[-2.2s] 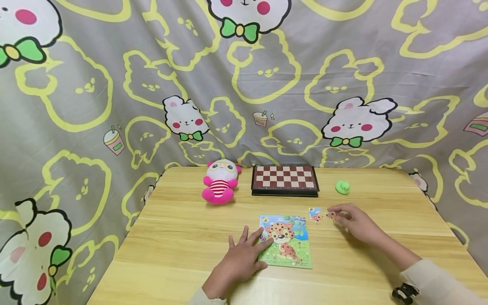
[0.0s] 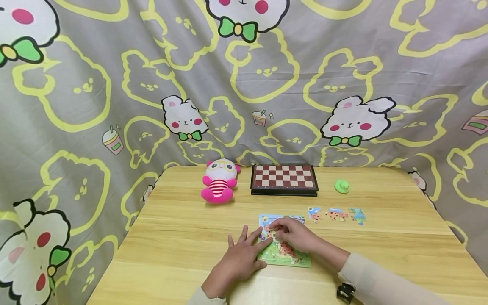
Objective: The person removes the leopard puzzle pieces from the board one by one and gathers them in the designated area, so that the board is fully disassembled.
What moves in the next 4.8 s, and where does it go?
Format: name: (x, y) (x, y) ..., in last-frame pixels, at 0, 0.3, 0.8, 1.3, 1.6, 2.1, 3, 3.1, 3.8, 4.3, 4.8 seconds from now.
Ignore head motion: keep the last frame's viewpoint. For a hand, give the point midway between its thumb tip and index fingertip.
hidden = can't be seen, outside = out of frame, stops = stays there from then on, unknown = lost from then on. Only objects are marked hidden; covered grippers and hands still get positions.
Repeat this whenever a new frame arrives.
puzzle piece with leopard cheek and purple flower: (268, 235) (268, 235) (268, 235) (269, 235) (269, 235) (269, 235) (268, 234) (268, 234) (275, 232) (287, 233) (302, 234)
right hand: (274, 234) (273, 235) (273, 236) (270, 237) (269, 239) (268, 239) (269, 233) (270, 233) (278, 231) (288, 230) (301, 228)

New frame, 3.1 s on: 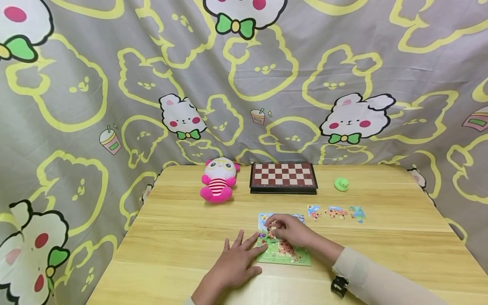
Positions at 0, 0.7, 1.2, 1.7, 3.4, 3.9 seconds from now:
puzzle piece with leopard cheek and purple flower: (268, 233) (275, 231) (286, 232) (302, 233) (317, 231) (317, 231)
right hand: (269, 232) (277, 230) (288, 228) (300, 226) (319, 228) (318, 229)

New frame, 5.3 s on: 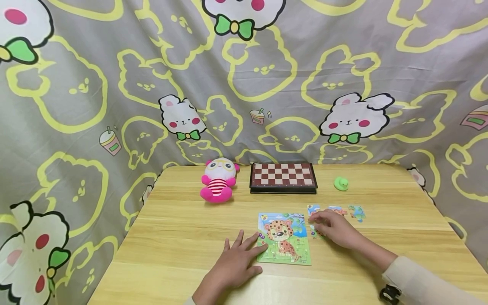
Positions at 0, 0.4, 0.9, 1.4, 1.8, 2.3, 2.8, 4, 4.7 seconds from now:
puzzle piece with leopard nose: (282, 236) (282, 236) (282, 236) (282, 236) (283, 235) (283, 234) (283, 234) (286, 232) (305, 230)
right hand: (313, 225) (305, 225) (293, 228) (283, 232) (281, 236) (282, 238) (283, 237) (288, 230) (306, 227)

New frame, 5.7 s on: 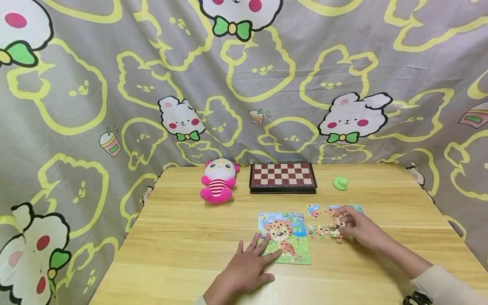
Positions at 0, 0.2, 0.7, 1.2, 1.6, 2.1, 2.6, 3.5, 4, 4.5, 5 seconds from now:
right hand: (338, 225) (340, 225) (341, 226) (341, 227) (341, 228) (340, 228) (340, 227) (321, 227) (302, 235) (294, 240) (294, 242)

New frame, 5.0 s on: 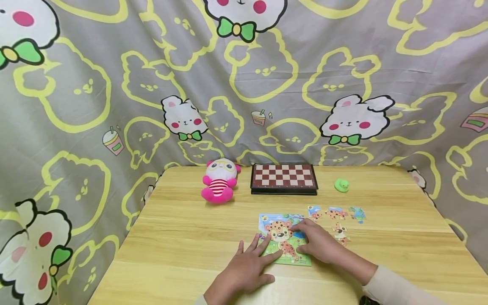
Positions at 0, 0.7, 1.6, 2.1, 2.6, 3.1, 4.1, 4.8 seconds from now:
puzzle piece with blue pond: (299, 236) (299, 236) (299, 235) (300, 232) (312, 232) (333, 233) (362, 231) (364, 233)
right hand: (295, 243) (293, 241) (294, 238) (297, 235) (310, 233) (330, 231) (361, 230) (363, 233)

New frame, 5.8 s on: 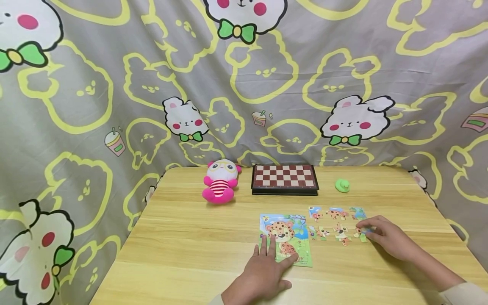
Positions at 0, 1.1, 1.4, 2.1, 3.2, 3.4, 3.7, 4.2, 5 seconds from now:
right hand: (364, 233) (343, 230) (329, 231) (297, 240) (272, 250) (271, 252) (271, 252) (271, 251) (272, 244)

